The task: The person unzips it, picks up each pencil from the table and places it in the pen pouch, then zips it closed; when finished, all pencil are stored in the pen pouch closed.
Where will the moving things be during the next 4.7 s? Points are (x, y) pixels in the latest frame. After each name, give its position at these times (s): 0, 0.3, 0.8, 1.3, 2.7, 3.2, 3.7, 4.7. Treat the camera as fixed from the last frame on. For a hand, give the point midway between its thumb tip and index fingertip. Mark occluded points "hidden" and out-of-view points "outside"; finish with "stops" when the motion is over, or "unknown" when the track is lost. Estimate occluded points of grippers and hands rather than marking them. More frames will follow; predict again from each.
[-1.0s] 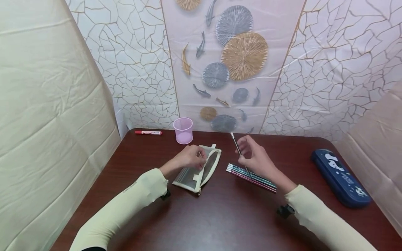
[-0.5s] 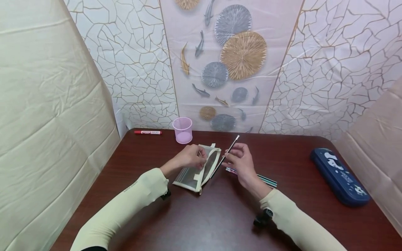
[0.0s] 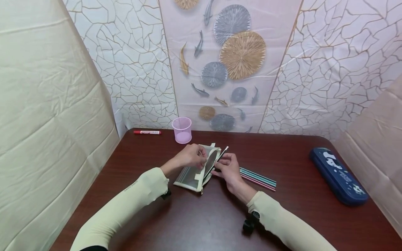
dark pencil with white eraser: (252, 173) (252, 173) (252, 173) (252, 173) (252, 173) (252, 173) (255, 171) (252, 151)
right hand: (222, 159) (217, 163) (214, 161) (220, 157) (253, 163) (253, 168) (253, 167) (250, 148)

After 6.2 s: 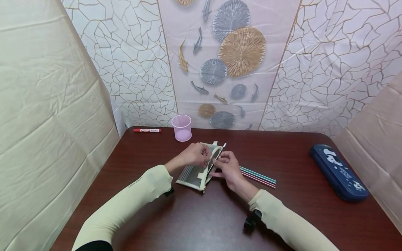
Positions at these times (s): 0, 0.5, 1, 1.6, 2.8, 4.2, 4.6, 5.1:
teal striped pencil: (252, 172) (252, 172) (252, 172) (252, 172) (252, 172) (256, 169) (257, 169) (252, 163)
right hand: (220, 158) (218, 161) (217, 161) (217, 161) (251, 149) (254, 167) (255, 167) (248, 159)

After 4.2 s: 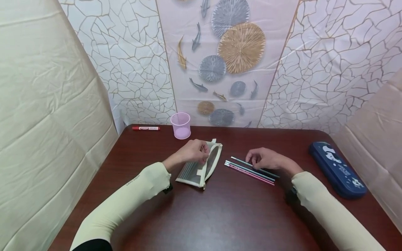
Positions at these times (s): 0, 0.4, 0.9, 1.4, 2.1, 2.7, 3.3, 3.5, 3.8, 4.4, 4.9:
teal striped pencil: (255, 167) (255, 166) (250, 159) (235, 154) (218, 155) (216, 160) (214, 161) (213, 160) (211, 161) hidden hidden
right hand: (253, 164) (254, 164) (247, 156) (237, 148) (222, 154) (220, 158) (219, 157) (218, 157) (218, 158) (235, 150) (248, 157)

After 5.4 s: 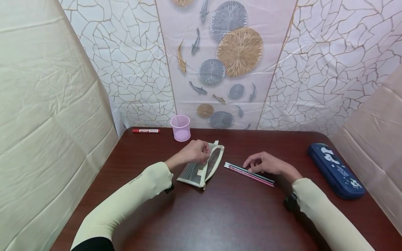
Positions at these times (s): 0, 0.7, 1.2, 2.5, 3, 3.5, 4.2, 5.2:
blue striped pencil: (250, 172) (254, 172) (257, 170) (230, 165) (221, 159) (214, 167) (209, 166) hidden
right hand: (250, 168) (251, 168) (253, 168) (233, 154) (227, 156) (219, 162) (217, 160) (253, 162)

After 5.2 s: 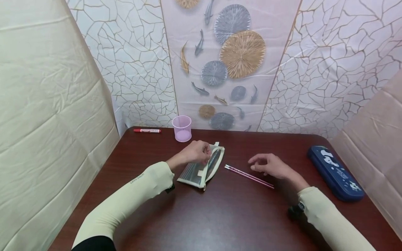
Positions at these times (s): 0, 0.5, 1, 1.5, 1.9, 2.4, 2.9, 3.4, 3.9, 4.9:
pink striped pencil: (250, 176) (250, 176) (251, 174) (256, 173) (255, 168) (240, 153) (225, 157) (219, 163) (218, 166) hidden
right hand: (253, 163) (254, 171) (255, 173) (255, 171) (255, 166) (242, 151) (230, 155) (221, 161) (220, 164) (225, 157)

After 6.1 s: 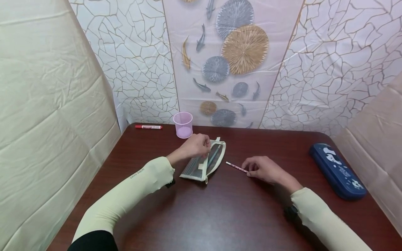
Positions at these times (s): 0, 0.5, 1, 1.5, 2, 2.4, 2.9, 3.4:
pink striped pencil: (249, 173) (246, 161) (231, 144) (226, 148) (219, 156) (218, 159) stops
right hand: (249, 171) (245, 159) (236, 140) (231, 145) (224, 155) (223, 157) (219, 157) (227, 158)

